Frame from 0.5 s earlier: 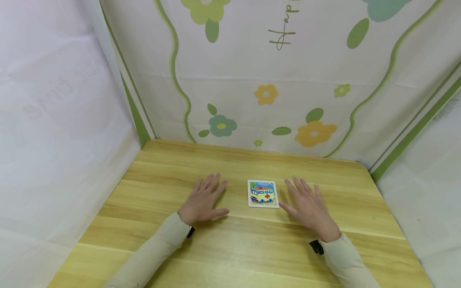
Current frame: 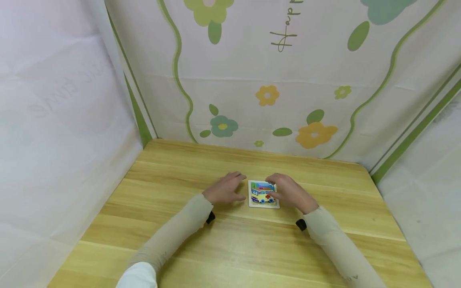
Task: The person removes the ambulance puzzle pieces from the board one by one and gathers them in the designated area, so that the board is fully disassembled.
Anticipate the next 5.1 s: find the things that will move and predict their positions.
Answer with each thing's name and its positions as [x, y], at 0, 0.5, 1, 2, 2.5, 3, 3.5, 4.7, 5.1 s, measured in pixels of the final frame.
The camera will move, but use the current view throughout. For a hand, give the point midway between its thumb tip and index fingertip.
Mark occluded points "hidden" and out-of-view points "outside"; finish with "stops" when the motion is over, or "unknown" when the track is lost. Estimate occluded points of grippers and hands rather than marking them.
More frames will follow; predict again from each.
green tree puzzle piece: [254, 186] [254, 186] [255, 186] [254, 185] [254, 185] [253, 185] [256, 183] [289, 185] [289, 186]
right hand: [268, 190] [257, 187] [256, 188] [257, 188] [257, 187] [256, 183] [259, 180] [292, 183] [291, 183]

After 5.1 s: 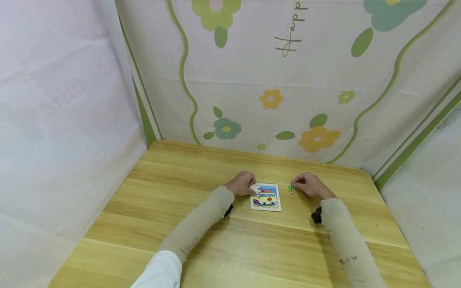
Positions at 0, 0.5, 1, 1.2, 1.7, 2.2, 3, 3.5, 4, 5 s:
blue and red puzzle piece: [264, 189] [264, 189] [264, 189] [264, 189] [265, 189] [265, 188] [263, 188] [277, 184] [306, 185] [304, 190]
right hand: [293, 186] [276, 186] [268, 191] [268, 191] [268, 191] [269, 190] [268, 188] [281, 184] [309, 185] [308, 189]

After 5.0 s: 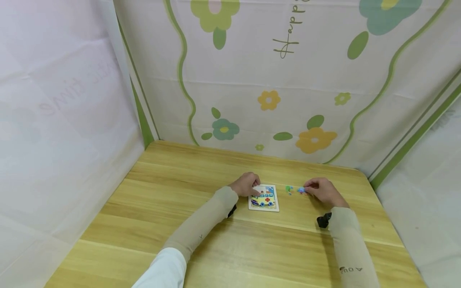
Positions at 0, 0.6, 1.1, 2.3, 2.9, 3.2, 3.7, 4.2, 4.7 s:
light blue corner puzzle piece: [270, 189] [270, 189] [270, 189] [271, 189] [271, 187] [286, 184] [321, 187] [319, 193] [318, 193]
left hand: [261, 191] [261, 191] [261, 191] [270, 193] stops
right hand: [306, 189] [282, 187] [273, 192] [274, 192] [275, 186] [289, 184] [324, 185] [322, 192] [322, 193]

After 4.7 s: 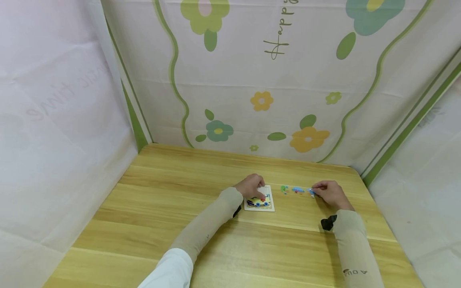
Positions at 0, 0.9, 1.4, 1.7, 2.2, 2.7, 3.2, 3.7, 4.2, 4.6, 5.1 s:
ambulance windshield puzzle piece: hidden [255, 197] [255, 197] [254, 195] [254, 196] [253, 196] [253, 197] [252, 197] [252, 197] [258, 192] [278, 190]
left hand: [266, 193] [263, 191] [254, 197] stops
right hand: [316, 191] [285, 184] [260, 195] [255, 197] [255, 198] [255, 198] [255, 196] [255, 198] [255, 197] [260, 191] [282, 190]

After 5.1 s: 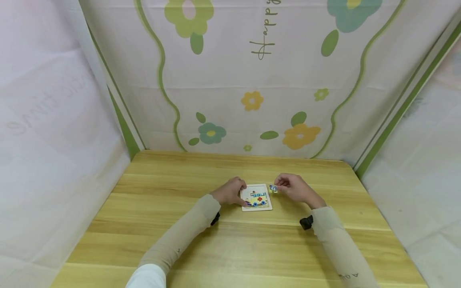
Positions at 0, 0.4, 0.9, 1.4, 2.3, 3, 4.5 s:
ambulance windshield puzzle piece: [273, 189] [282, 195] [284, 197] [284, 197] hidden hidden hidden
right hand: [277, 189] [287, 194] [288, 197] [284, 195] [256, 193] stops

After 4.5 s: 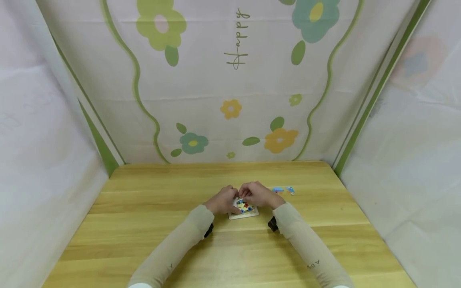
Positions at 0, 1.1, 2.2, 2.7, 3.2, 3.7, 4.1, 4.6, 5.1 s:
yellow puzzle piece with blue window: [241, 202] [260, 198] [283, 200] [282, 200] [280, 201] hidden hidden hidden hidden
right hand: [241, 200] [262, 193] [285, 197] [284, 198] [281, 197] [256, 200] [251, 204] stops

